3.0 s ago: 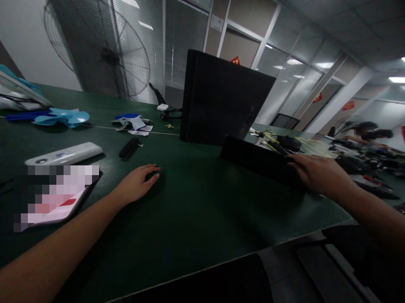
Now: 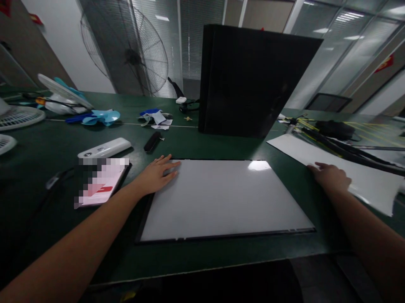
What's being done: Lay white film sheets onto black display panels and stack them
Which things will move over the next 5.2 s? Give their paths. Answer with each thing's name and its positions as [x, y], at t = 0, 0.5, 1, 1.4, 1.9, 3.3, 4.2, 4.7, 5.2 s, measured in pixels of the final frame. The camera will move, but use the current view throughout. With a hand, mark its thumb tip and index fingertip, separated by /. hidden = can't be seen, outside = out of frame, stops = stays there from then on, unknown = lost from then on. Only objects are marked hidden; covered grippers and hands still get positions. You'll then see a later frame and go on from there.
translucent film sheet: [339, 171] [339, 171] [228, 198] [213, 201] [215, 200] [215, 200] [215, 200] hidden hidden
opaque white film sheet: [339, 172] [339, 172] [339, 172] [339, 172] [339, 172] [328, 174] [212, 196] stops
left hand: [177, 173]/[178, 163] [176, 173]/[178, 163] [172, 162]/[175, 159] [178, 171]/[176, 161] [177, 171]/[176, 162] [178, 172]/[176, 161] [170, 164]/[170, 157] [174, 168]/[175, 160] [175, 172]/[175, 159]
right hand: [310, 166]/[317, 166] [309, 166]/[310, 167] [243, 229]/[230, 214] [256, 200]/[247, 183] unknown

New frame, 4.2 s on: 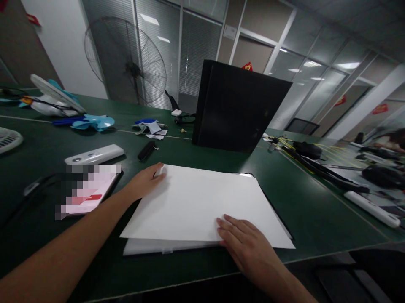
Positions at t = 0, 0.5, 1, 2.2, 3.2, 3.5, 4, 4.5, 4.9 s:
black display panel: [208, 210] [208, 210] [208, 210] [207, 194] [241, 206] [273, 186] [283, 173] [292, 167] [289, 169]
opaque white film sheet: [206, 205] [205, 208] [205, 208] [210, 179] [242, 199] hidden hidden hidden hidden
left hand: [165, 173]/[164, 166] [168, 177]/[169, 170] [168, 181]/[169, 169] [162, 176]/[167, 168] [172, 183]/[176, 167] [168, 180]/[169, 167] stops
right hand: [225, 241]/[215, 232] [231, 248]/[222, 228] [231, 248]/[222, 228] [254, 204]/[239, 193] [319, 262]/[297, 235] [303, 195]/[300, 185] [303, 169]/[305, 166] [314, 154]/[318, 153] [308, 157]/[313, 154]

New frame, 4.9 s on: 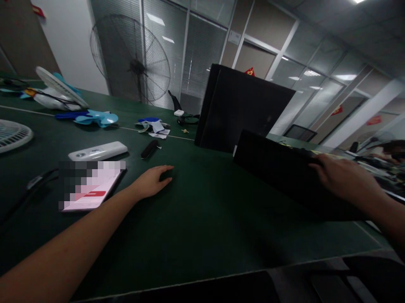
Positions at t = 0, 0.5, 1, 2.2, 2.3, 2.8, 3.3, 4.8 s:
black display panel: [291, 174] [244, 195] [205, 221] [218, 207] [218, 207] [218, 207] [218, 205] [288, 192]
translucent film sheet: hidden [244, 192] [205, 219] [215, 206] [215, 206] hidden hidden hidden
translucent film sheet: hidden [271, 182] [271, 182] [268, 180] [256, 181] [226, 203] [221, 202] [300, 186]
left hand: [171, 179]/[173, 168] [163, 159]/[166, 161] [176, 180]/[174, 174] [176, 188]/[176, 170] [176, 187]/[175, 170] [178, 181]/[177, 164] [181, 183]/[182, 171] [264, 179]/[261, 177]
right hand: [311, 163]/[315, 161] [295, 231]/[277, 215] [234, 263]/[219, 250] [250, 211]/[255, 192] [251, 214]/[251, 196] [249, 238]/[236, 227] [255, 237]/[242, 233] [332, 218]/[312, 205]

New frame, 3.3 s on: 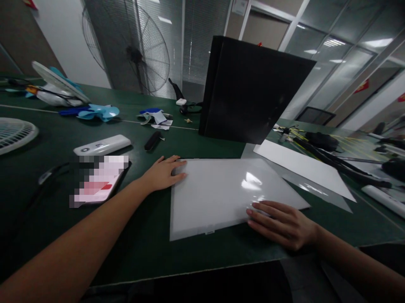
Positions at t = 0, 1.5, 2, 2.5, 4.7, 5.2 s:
black display panel: [225, 195] [307, 181] [326, 200] [295, 210] [218, 205] [218, 205]
translucent film sheet: hidden hidden hidden [296, 206] [220, 202] [229, 192]
translucent film sheet: [228, 194] [317, 174] [338, 194] [315, 190] [366, 194] [366, 194]
left hand: [186, 174]/[186, 162] [275, 168]/[271, 165] unknown
right hand: [265, 228]/[250, 224] [355, 208]/[330, 195] [309, 178]/[294, 171] [288, 179]/[279, 171] [288, 247]/[249, 205] [297, 181]/[302, 172]

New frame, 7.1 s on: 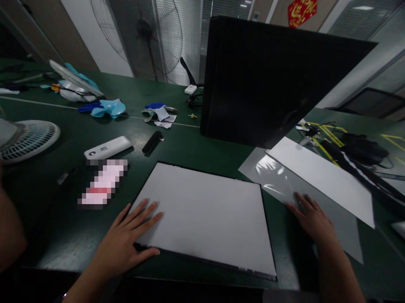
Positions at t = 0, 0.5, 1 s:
translucent film sheet: [304, 198] [293, 192] [207, 207]
left hand: [156, 248]/[163, 215] [164, 237]/[167, 206] [160, 232]/[140, 200]
right hand: [289, 203]/[297, 194] [303, 216]/[307, 219] [224, 233]/[226, 209]

